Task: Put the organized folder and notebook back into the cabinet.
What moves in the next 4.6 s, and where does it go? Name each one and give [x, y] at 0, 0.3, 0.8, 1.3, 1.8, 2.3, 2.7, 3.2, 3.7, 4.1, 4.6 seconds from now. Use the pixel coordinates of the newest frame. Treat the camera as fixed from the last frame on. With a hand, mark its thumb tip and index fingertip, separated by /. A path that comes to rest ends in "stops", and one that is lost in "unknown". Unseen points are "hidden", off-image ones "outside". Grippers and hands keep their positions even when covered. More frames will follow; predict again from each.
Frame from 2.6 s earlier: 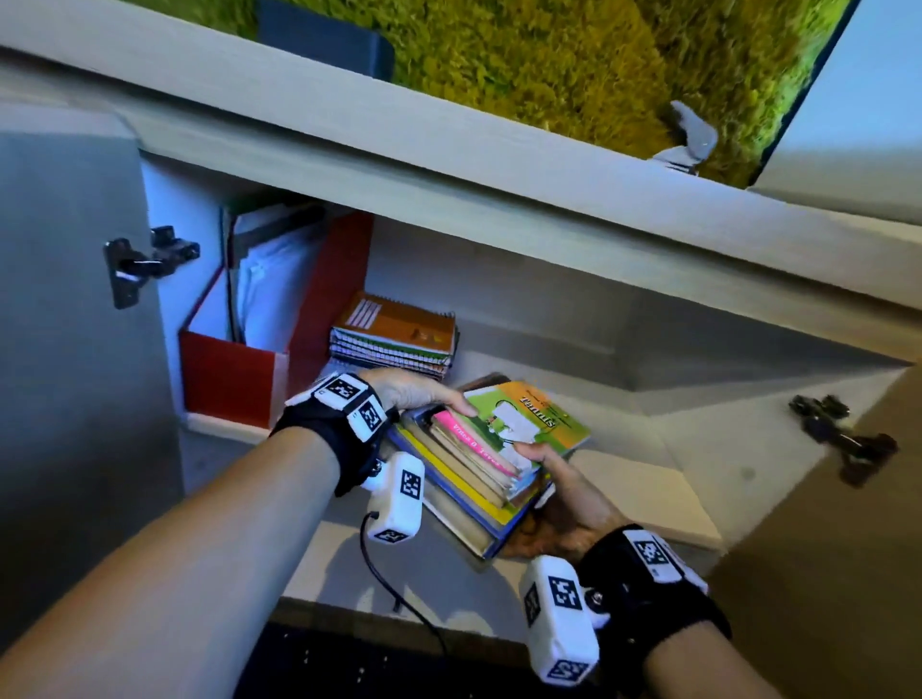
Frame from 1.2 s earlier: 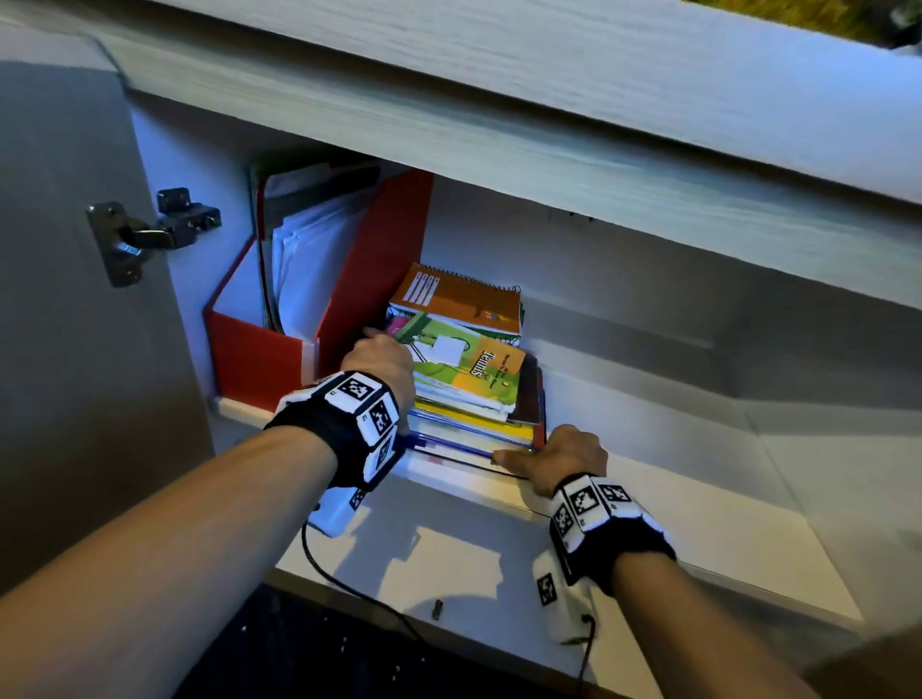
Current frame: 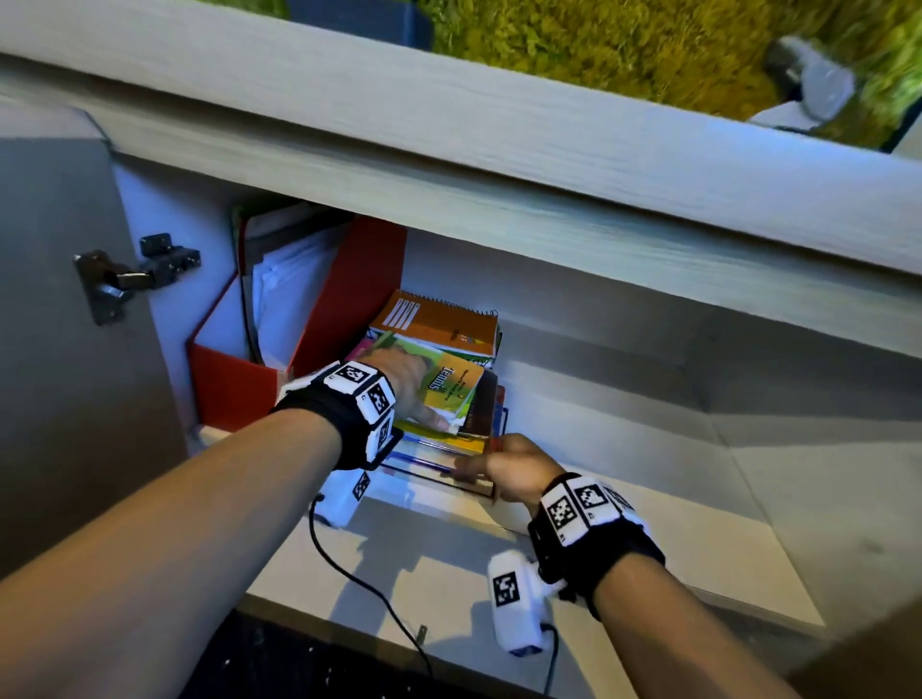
stack of colorful notebooks: [439, 411] [454, 419] [394, 397] stops
dark blue plastic bin: [360, 19] [360, 19] [360, 19] [360, 19] [360, 19] outside [366, 40] [386, 79] [394, 121] [428, 143] [584, 173]
left hand: [451, 424]/[425, 363] [475, 424]/[445, 389] [585, 105]/[545, 138] outside outside outside outside outside outside outside outside
right hand: [460, 471]/[466, 466] [511, 412]/[526, 381] [665, 199]/[715, 117] outside/[651, 64] outside outside outside outside/[405, 20] outside outside outside

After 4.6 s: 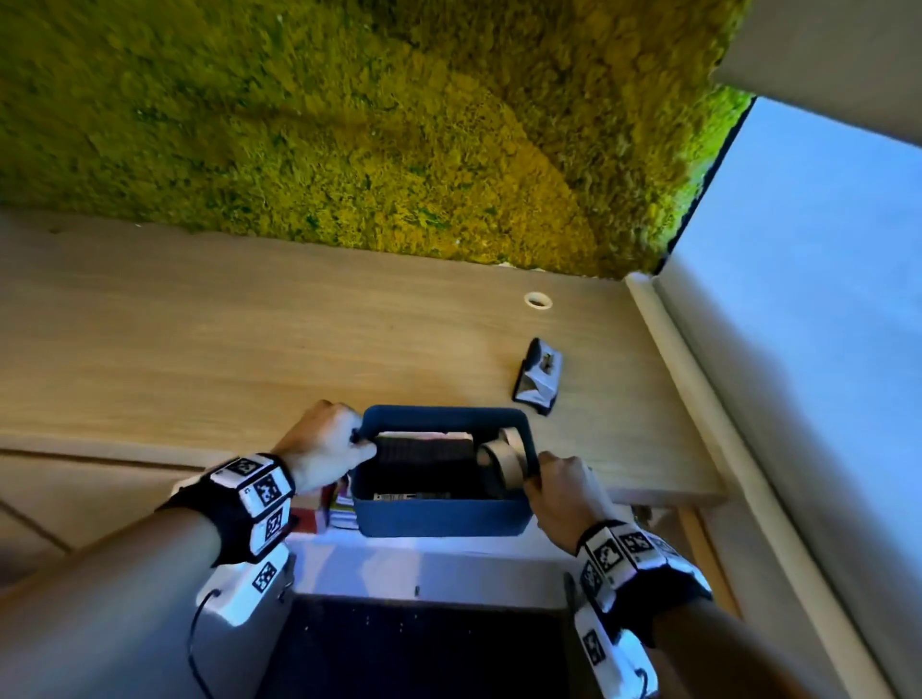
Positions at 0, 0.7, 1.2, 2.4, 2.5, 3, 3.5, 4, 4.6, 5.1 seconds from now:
dark blue plastic bin: [442, 471] [505, 555] [508, 518] [479, 474] [473, 469] [462, 440] [463, 442] [466, 479] stops
left hand: [373, 448]/[343, 451] [446, 530]/[427, 544] [472, 517]/[452, 513] [463, 501]/[460, 480] [446, 488]/[441, 477] [432, 488]/[421, 468] [441, 488]/[421, 470] [482, 496]/[470, 489] [521, 475]/[507, 478] [507, 457]/[496, 448]
right hand: [531, 478]/[539, 480] [576, 561]/[582, 560] [557, 520]/[557, 520] [484, 482]/[495, 479] [476, 476]/[486, 473] [465, 453]/[477, 448] [477, 464]/[474, 442] [476, 500]/[481, 496] [521, 480]/[533, 487] [519, 425]/[536, 393]

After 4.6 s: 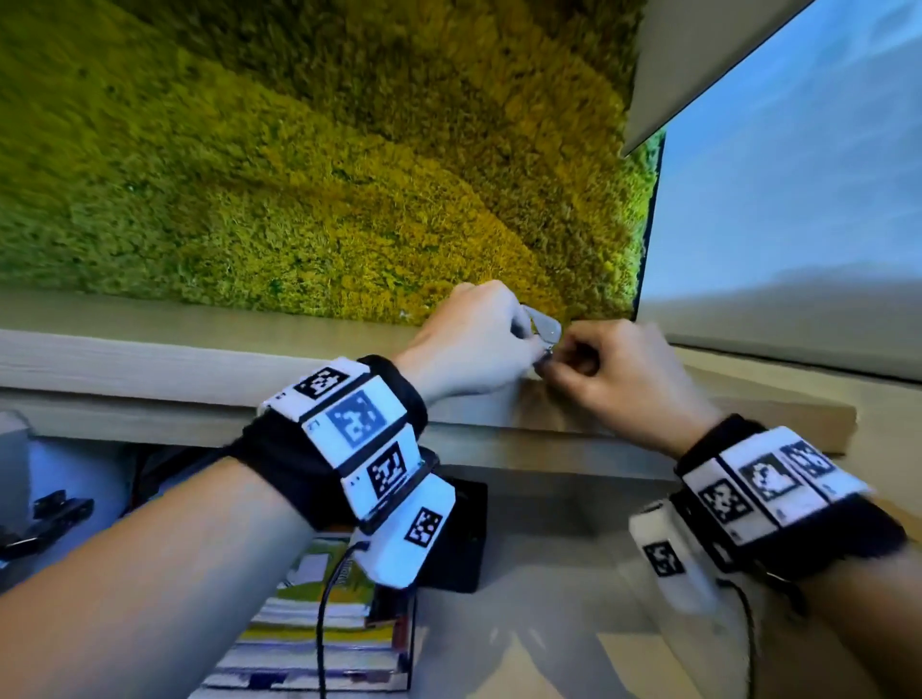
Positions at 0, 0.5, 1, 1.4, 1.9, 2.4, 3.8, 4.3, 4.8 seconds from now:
dark blue plastic bin: [458, 536] [458, 536] [458, 536] [458, 536] [458, 536] [458, 536] [441, 532] stops
gray and black hole punch: [542, 331] [542, 331] [522, 332] [522, 335] [569, 350] [574, 474] [435, 626] stops
left hand: [540, 339]/[519, 363] [514, 362]/[496, 365] [513, 365]/[491, 368] [509, 367]/[487, 368] [512, 359]/[491, 367] [552, 441]/[540, 453] [401, 636]/[387, 593] [399, 637]/[385, 601] [402, 635]/[387, 594]
right hand: [542, 364]/[563, 371] [523, 358]/[537, 318] [522, 362]/[536, 307] [501, 337]/[519, 295] [541, 318]/[579, 331] [578, 501]/[612, 472] [464, 559]/[467, 537] [468, 555]/[467, 549] [464, 554]/[472, 546]

